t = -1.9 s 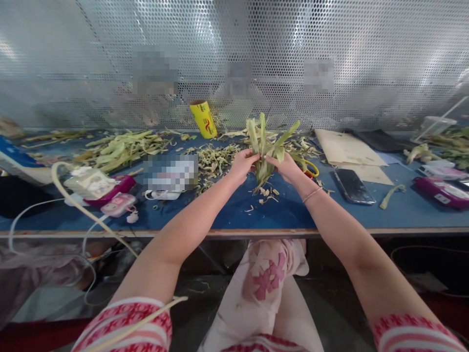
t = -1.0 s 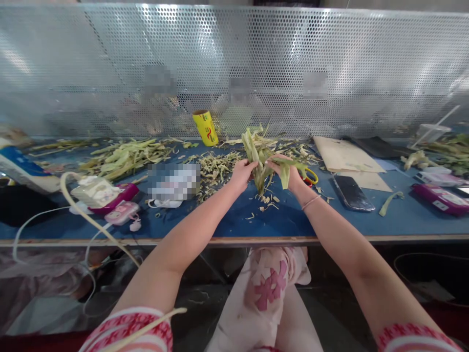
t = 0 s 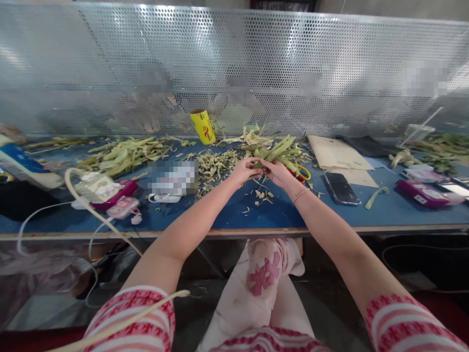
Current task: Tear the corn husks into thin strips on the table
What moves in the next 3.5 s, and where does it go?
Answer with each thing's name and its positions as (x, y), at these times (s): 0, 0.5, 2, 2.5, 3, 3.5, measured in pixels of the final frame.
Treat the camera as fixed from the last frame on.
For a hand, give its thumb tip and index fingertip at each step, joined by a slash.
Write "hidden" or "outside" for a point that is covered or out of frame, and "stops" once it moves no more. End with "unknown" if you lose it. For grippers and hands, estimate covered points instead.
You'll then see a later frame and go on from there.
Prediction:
left hand: (264, 170)/(262, 161) (264, 169)/(257, 166) (262, 169)/(258, 167) (264, 165)/(259, 166) (258, 168)/(252, 164) (224, 143)/(220, 143)
right hand: (257, 162)/(262, 161) (264, 160)/(268, 158) (257, 162)/(261, 162) (259, 163)/(264, 161) (257, 163)/(261, 161) (273, 153)/(277, 152)

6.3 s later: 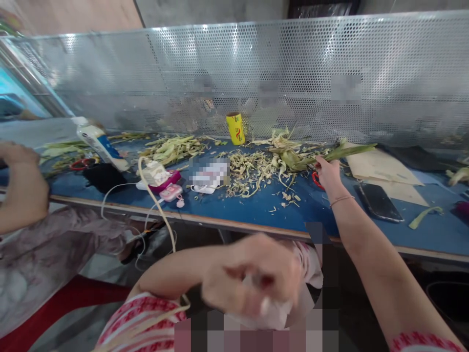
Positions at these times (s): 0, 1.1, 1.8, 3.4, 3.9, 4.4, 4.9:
left hand: (277, 260)/(272, 256) (277, 167)/(277, 168) (242, 208)/(248, 209) (255, 227)/(258, 234) (221, 304)/(255, 309) unknown
right hand: (313, 154)/(318, 157) (301, 159)/(305, 161) (298, 162)/(301, 162) stops

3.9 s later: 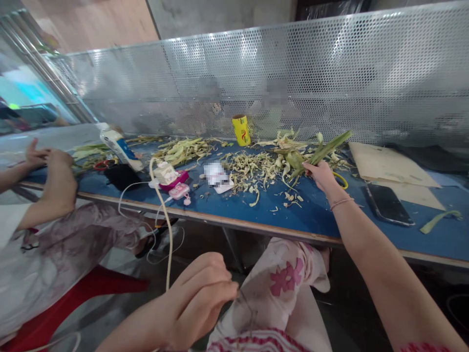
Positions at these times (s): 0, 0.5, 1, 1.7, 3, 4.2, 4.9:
right hand: (301, 164)/(303, 164) (300, 164)/(305, 164) (301, 162)/(304, 164) (301, 160)/(301, 161) (290, 163)/(294, 163) (305, 153)/(305, 154) (295, 161)/(294, 160)

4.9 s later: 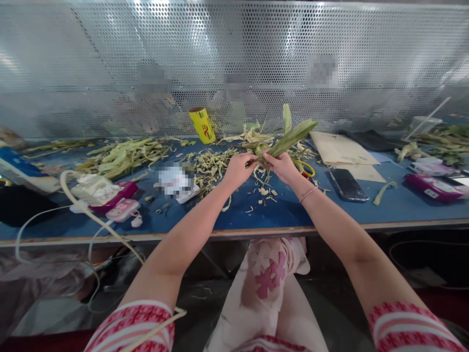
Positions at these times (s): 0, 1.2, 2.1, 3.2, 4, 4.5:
green corn husk bunch: (277, 149) (253, 143) (266, 161) (262, 154) (261, 147) (266, 147)
left hand: (257, 163)/(259, 161) (241, 152)/(240, 156) (262, 171)/(263, 173) (256, 164)/(257, 165) (252, 155)/(248, 159) (258, 157)/(251, 160)
right hand: (263, 155)/(262, 154) (263, 158)/(269, 162) (265, 154)/(262, 157) (266, 155)/(265, 160) (267, 156)/(267, 162) (262, 157)/(263, 158)

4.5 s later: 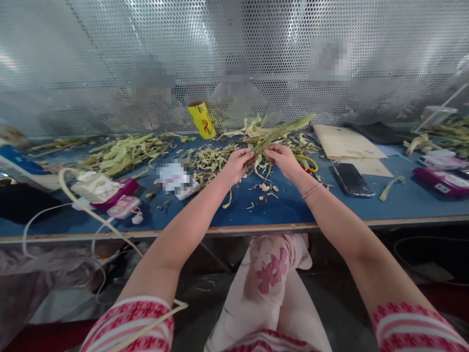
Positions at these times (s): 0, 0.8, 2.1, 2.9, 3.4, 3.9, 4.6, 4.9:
green corn husk bunch: (267, 141) (267, 140) (270, 145) (268, 141) (263, 135) (265, 148) (264, 153) (266, 153)
left hand: (258, 152)/(252, 155) (257, 152)/(252, 155) (256, 151)/(251, 154) (257, 151)/(250, 156) (248, 145)/(246, 147) (257, 155)/(253, 160) (255, 172)/(257, 168) (252, 174)/(262, 171)
right hand: (263, 152)/(264, 153) (262, 153)/(267, 154) (263, 155)/(268, 157) (261, 149)/(263, 153) (264, 149)/(267, 152) (271, 139)/(273, 144) (266, 161)/(264, 163) (269, 165)/(267, 169)

